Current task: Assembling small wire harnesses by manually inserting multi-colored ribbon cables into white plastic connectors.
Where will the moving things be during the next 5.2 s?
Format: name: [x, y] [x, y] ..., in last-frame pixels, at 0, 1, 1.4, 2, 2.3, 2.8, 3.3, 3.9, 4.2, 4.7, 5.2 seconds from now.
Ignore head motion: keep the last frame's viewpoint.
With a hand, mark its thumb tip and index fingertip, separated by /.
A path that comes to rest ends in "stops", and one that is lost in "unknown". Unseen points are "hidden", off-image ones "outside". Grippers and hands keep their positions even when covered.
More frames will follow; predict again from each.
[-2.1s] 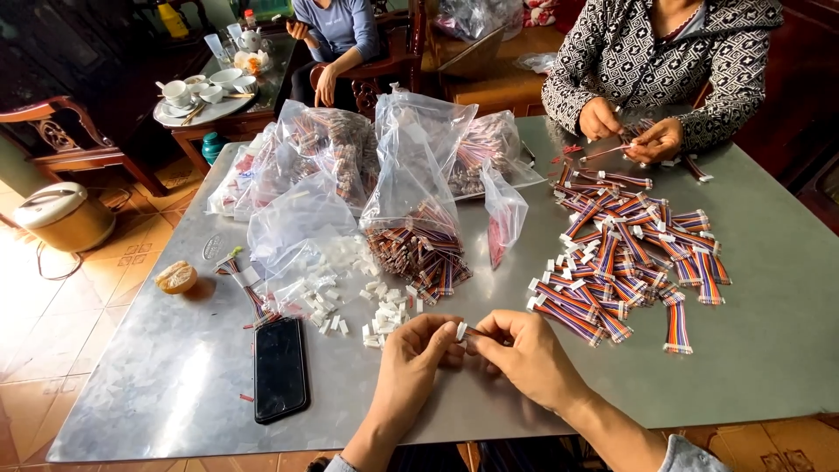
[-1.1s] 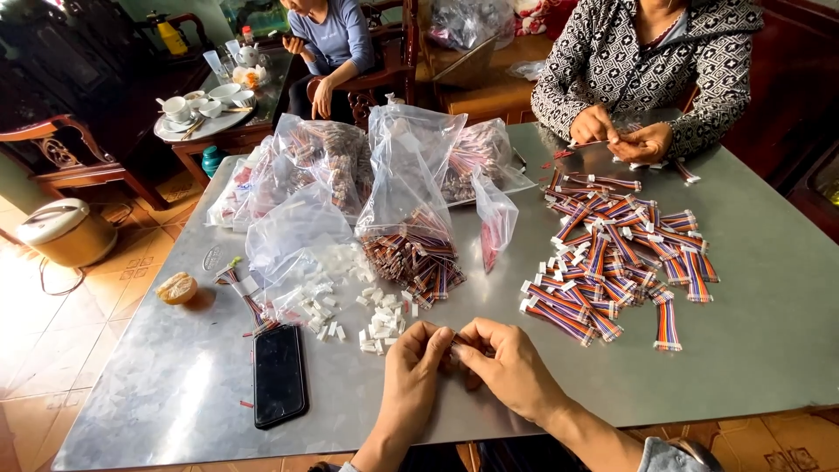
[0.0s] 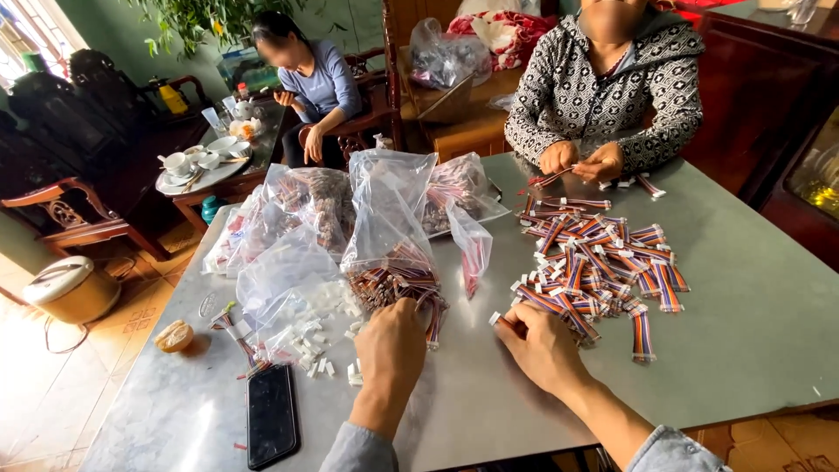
multi-colored ribbon cable: hidden [450, 362] [456, 369] [454, 402] [458, 407] [461, 406] [462, 409] [463, 409] [460, 401] [450, 380] [455, 365]
left hand: [408, 312]/[410, 331] [451, 387]/[430, 363] [456, 395]/[438, 360] [445, 376]/[443, 378] [448, 376]/[445, 382] [445, 374]/[445, 379] [451, 375]/[442, 382] [448, 375]/[450, 376] [441, 370]/[440, 380] [436, 367]/[433, 375] [409, 363]/[410, 341]
right hand: [500, 326]/[515, 338] [443, 376]/[450, 381] [448, 376]/[453, 382] [436, 385]/[448, 401] [449, 389]/[460, 403] [445, 386]/[468, 403] [447, 388]/[466, 402] [448, 387]/[471, 400] [443, 384]/[461, 399] [443, 376]/[451, 394] [449, 361]/[451, 375]

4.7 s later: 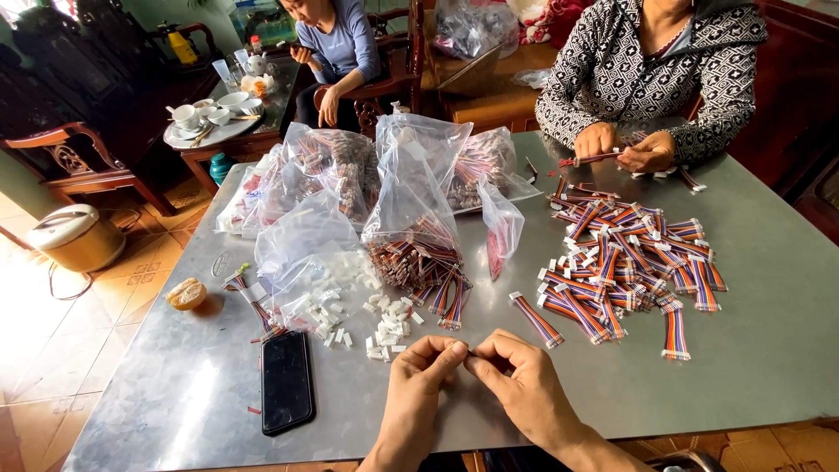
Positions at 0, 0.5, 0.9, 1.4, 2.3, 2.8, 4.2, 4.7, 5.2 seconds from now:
left hand: [463, 347]/[459, 356] [432, 341]/[434, 318] [423, 318]/[422, 311] [459, 352]/[461, 352] [453, 340]/[462, 334] [461, 346]/[470, 338] [462, 357]/[471, 346] [461, 356]/[472, 347] [460, 344]/[466, 360]
right hand: [470, 358]/[478, 376] [474, 343]/[475, 357] [471, 348]/[478, 364] [475, 346]/[470, 358] [475, 353]/[472, 361] [481, 355]/[492, 376] [480, 356]/[489, 370] [478, 365]/[490, 377] [471, 362]/[475, 373]

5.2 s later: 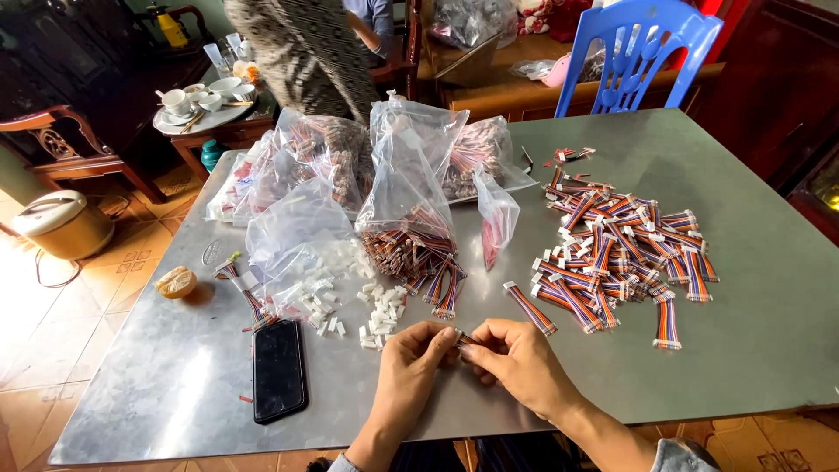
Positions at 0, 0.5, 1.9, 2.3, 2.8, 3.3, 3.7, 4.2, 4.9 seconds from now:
multi-colored ribbon cable: [475, 345] [473, 347] [550, 298] [549, 298] [559, 320] stops
small white plastic connector: [460, 337] hidden [534, 291] [533, 292] [526, 308] stops
multi-colored ribbon cable: hidden hidden hidden [436, 303] [447, 310] [444, 311] [465, 319] [469, 324] [472, 328]
multi-colored ribbon cable: hidden hidden hidden [429, 296] [443, 306] [435, 301] stops
left hand: [454, 330]/[459, 347] [461, 337]/[463, 352] [426, 304]/[429, 307] [424, 330]/[424, 302] [431, 326]/[436, 307] [422, 340]/[428, 311] [458, 341]/[441, 315] [469, 344]/[451, 320] [471, 353]/[454, 318]
right hand: [464, 348]/[469, 359] [468, 342]/[472, 358] [544, 305]/[551, 306] [541, 303]/[551, 305] [445, 362]/[440, 335] [458, 332]/[470, 293] [456, 340]/[463, 350] [464, 342]/[471, 350] [464, 338]/[469, 350]

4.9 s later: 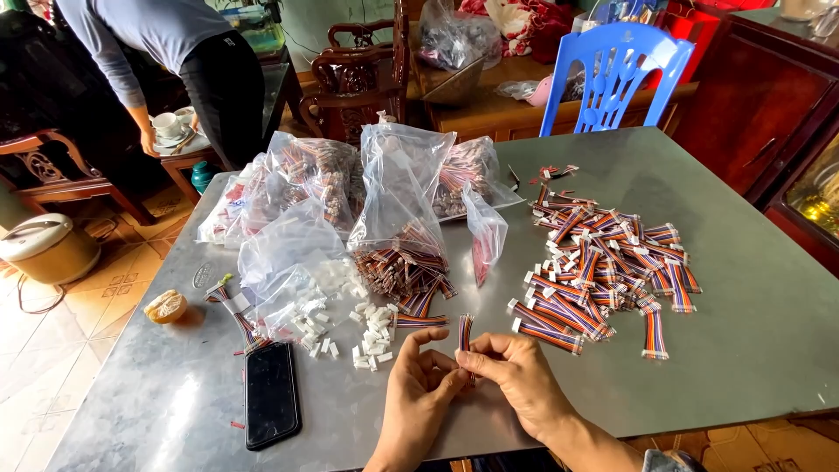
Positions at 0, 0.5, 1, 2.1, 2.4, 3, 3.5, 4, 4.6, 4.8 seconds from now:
multi-colored ribbon cable: [465, 346] [476, 362] [470, 387] [461, 372] [474, 353] [467, 356] [472, 348] [468, 352] stops
left hand: [465, 371]/[447, 336] [468, 379]/[465, 345] [462, 361]/[455, 367] [450, 357]/[445, 369] [356, 353]/[360, 341] [392, 357]/[387, 349] [454, 353]/[453, 344] [442, 345]/[453, 330] [444, 347]/[454, 334] [445, 348]/[458, 337]
right hand: [457, 356]/[462, 369] [468, 351]/[470, 359] [455, 371]/[463, 387] [452, 363]/[451, 377] [468, 352]/[466, 360] [464, 356]/[466, 368] [471, 346]/[469, 360] [468, 351]/[465, 362] [467, 354]/[470, 368] [469, 355]/[474, 370]

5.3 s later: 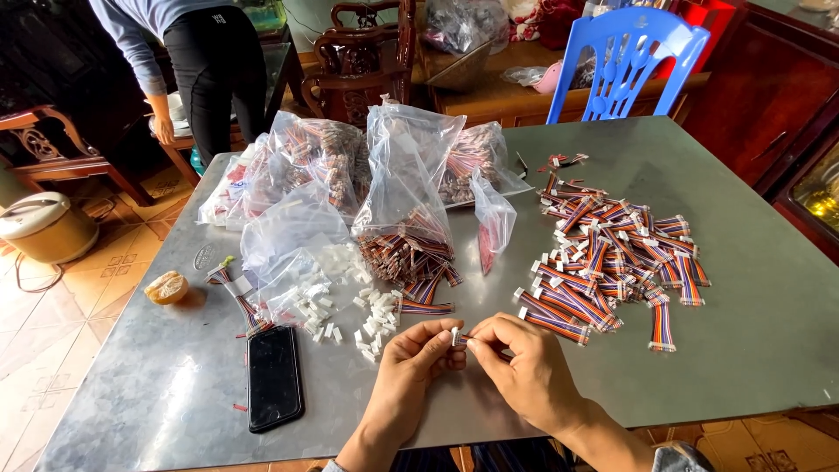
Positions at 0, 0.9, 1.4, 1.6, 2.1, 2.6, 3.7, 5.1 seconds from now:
left hand: [448, 335]/[459, 326] [457, 349]/[467, 334] [454, 346]/[464, 337] [455, 346]/[464, 338] [454, 345]/[467, 338] [452, 344]/[464, 336] [450, 347]/[463, 337] [449, 333]/[454, 352]
right hand: [472, 339]/[478, 352] [479, 349]/[487, 364] [473, 348]/[474, 358] [474, 342]/[475, 355] [471, 345]/[475, 358] [471, 340]/[469, 352] [467, 342]/[471, 352] [459, 351]/[463, 355]

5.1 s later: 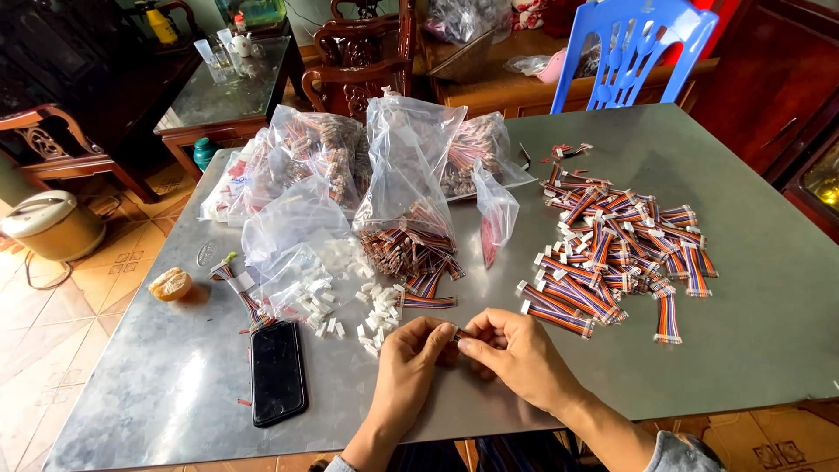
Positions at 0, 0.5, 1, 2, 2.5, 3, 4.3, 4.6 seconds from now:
multi-colored ribbon cable: [469, 338] [469, 344] [468, 345] [506, 312] [593, 305] [599, 322] stops
small white plastic connector: [456, 334] hidden hidden [488, 305] [570, 304] stops
multi-colored ribbon cable: [429, 302] [429, 302] [429, 302] [429, 302] [431, 299] [477, 332] [487, 387] [492, 391]
left hand: [450, 326]/[455, 345] [455, 333]/[458, 349] [452, 327]/[450, 351] [446, 325]/[452, 323] [404, 306]/[419, 305] [475, 363]/[456, 325] [479, 356]/[475, 363] [482, 355]/[479, 361]
right hand: [461, 343]/[465, 348] [462, 339]/[463, 354] [459, 343]/[465, 360] [492, 310]/[503, 331] [581, 304]/[587, 301] [474, 358]/[469, 355] [469, 366]/[475, 383] [475, 370]/[489, 388]

